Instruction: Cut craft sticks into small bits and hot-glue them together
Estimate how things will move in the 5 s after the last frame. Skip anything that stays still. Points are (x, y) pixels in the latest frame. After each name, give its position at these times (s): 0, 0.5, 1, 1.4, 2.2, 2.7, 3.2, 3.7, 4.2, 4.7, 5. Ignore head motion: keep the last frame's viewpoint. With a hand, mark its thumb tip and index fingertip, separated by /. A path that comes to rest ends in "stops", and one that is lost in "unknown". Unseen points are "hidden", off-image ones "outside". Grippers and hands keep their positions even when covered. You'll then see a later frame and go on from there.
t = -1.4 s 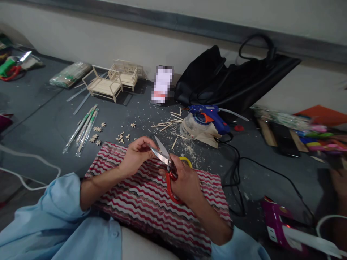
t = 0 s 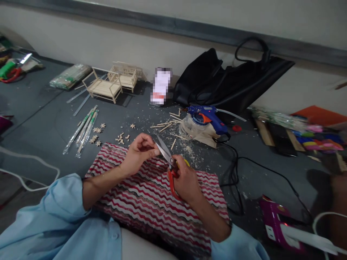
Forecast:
left hand: (160, 151)/(151, 145) (159, 151)/(152, 143) (160, 152)/(151, 143) (160, 154)/(151, 143) (159, 154)/(150, 144) (159, 153)/(150, 140) (157, 151)/(153, 138) (159, 153)/(154, 139) (159, 152)/(154, 139) (157, 150)/(156, 139) (157, 152)/(158, 141)

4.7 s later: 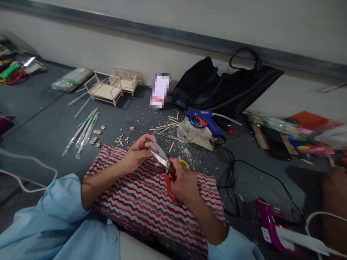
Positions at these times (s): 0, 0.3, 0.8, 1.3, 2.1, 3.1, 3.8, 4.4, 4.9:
scissors with red and yellow handles: (169, 168) (168, 167) (168, 167) (167, 167) (169, 166) (172, 167) (168, 168) (167, 169) (179, 163)
right hand: (170, 172)/(167, 161) (169, 172)/(166, 162) (168, 172)/(166, 163) (169, 173)/(166, 166) (169, 170)/(168, 161) (171, 170)/(169, 162) (170, 172)/(166, 161) (169, 174)/(166, 166) (175, 165)/(174, 160)

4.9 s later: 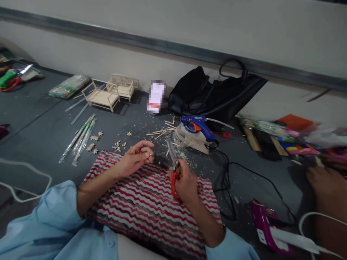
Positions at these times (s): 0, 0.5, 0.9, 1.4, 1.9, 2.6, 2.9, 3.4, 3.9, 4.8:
scissors with red and yellow handles: (175, 167) (171, 170) (171, 169) (166, 171) (165, 171) (166, 171) (169, 171) (167, 174) (166, 175) (163, 174)
left hand: (151, 153)/(153, 146) (150, 152)/(149, 149) (150, 151)/(149, 150) (150, 155)/(151, 147) (153, 159)/(150, 149) (153, 157)/(151, 147) (151, 155)/(152, 146) (152, 158)/(154, 147) (151, 159)/(153, 148) (152, 162)/(154, 149)
right hand: (172, 169)/(171, 165) (168, 171)/(168, 163) (166, 169)/(167, 161) (163, 172)/(163, 162) (163, 174)/(163, 162) (169, 174)/(165, 168) (168, 172)/(167, 164) (167, 178)/(164, 166) (166, 178)/(163, 168) (166, 180)/(162, 168)

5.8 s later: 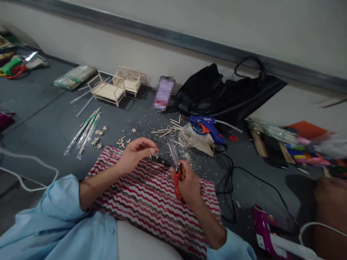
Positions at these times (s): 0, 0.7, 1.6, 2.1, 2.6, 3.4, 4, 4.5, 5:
scissors with red and yellow handles: (178, 169) (177, 169) (170, 173) (169, 173) (174, 172) (168, 173) stops
small wooden stick piece: (157, 150) (156, 150) (154, 155) (154, 155) (159, 153) (153, 156) stops
left hand: (156, 149)/(154, 146) (156, 150)/(154, 146) (160, 158)/(155, 153) (161, 158)/(153, 154) (159, 154)/(155, 147) (159, 159)/(156, 147) stops
right hand: (171, 167)/(174, 164) (172, 170)/(173, 165) (168, 175)/(168, 165) (171, 179)/(169, 174) (173, 175)/(171, 168) (169, 179)/(167, 171) (169, 178)/(166, 170) (169, 181)/(167, 171) (170, 180)/(167, 174)

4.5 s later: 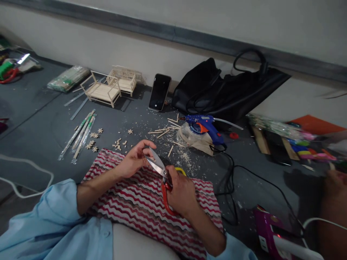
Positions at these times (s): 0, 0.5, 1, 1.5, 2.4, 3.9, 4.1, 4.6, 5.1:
scissors with red and yellow handles: (165, 176) (165, 174) (171, 172) (166, 174) (166, 175) (171, 171) (174, 170) (182, 166) (190, 170)
left hand: (154, 162)/(154, 148) (154, 160)/(153, 148) (154, 156)/(152, 144) (153, 158)/(152, 145) (153, 160)/(151, 145) (147, 154)/(147, 151) (146, 157)/(148, 156) (139, 148)/(141, 147) (138, 142)/(141, 143)
right hand: (167, 182)/(165, 172) (168, 181)/(165, 175) (171, 176)/(169, 169) (168, 180)/(165, 172) (169, 182)/(165, 175) (172, 175)/(168, 167) (172, 174)/(170, 166) (178, 168)/(178, 160) (187, 170)/(189, 162)

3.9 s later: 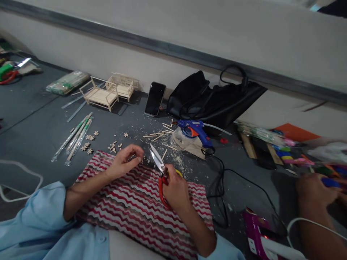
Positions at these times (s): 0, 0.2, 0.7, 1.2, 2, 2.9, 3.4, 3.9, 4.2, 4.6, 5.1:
scissors with red and yellow handles: (164, 172) (167, 171) (174, 168) (182, 172) (186, 180) (183, 178) stops
blue hot glue gun: (197, 129) (197, 129) (197, 129) (197, 129) (197, 129) (197, 129) (197, 129) (204, 140) (192, 153) (181, 155) (176, 155)
left hand: (142, 156)/(141, 153) (140, 159)/(142, 158) (133, 150)/(136, 149) (133, 144)/(136, 146) (134, 176)/(134, 175) (119, 190)/(128, 178) (163, 211)/(159, 214) (138, 143)/(141, 143) (135, 143)/(138, 143) (141, 149)/(147, 147) (143, 149)/(150, 145)
right hand: (165, 177)/(162, 170) (165, 176)/(164, 169) (171, 171)/(172, 163) (180, 172)/(182, 165) (189, 181)/(191, 167) (154, 214)/(148, 197) (214, 133)/(214, 135) (197, 154)/(201, 146) (180, 159)/(184, 152) (173, 159)/(176, 150) (172, 158)/(173, 149)

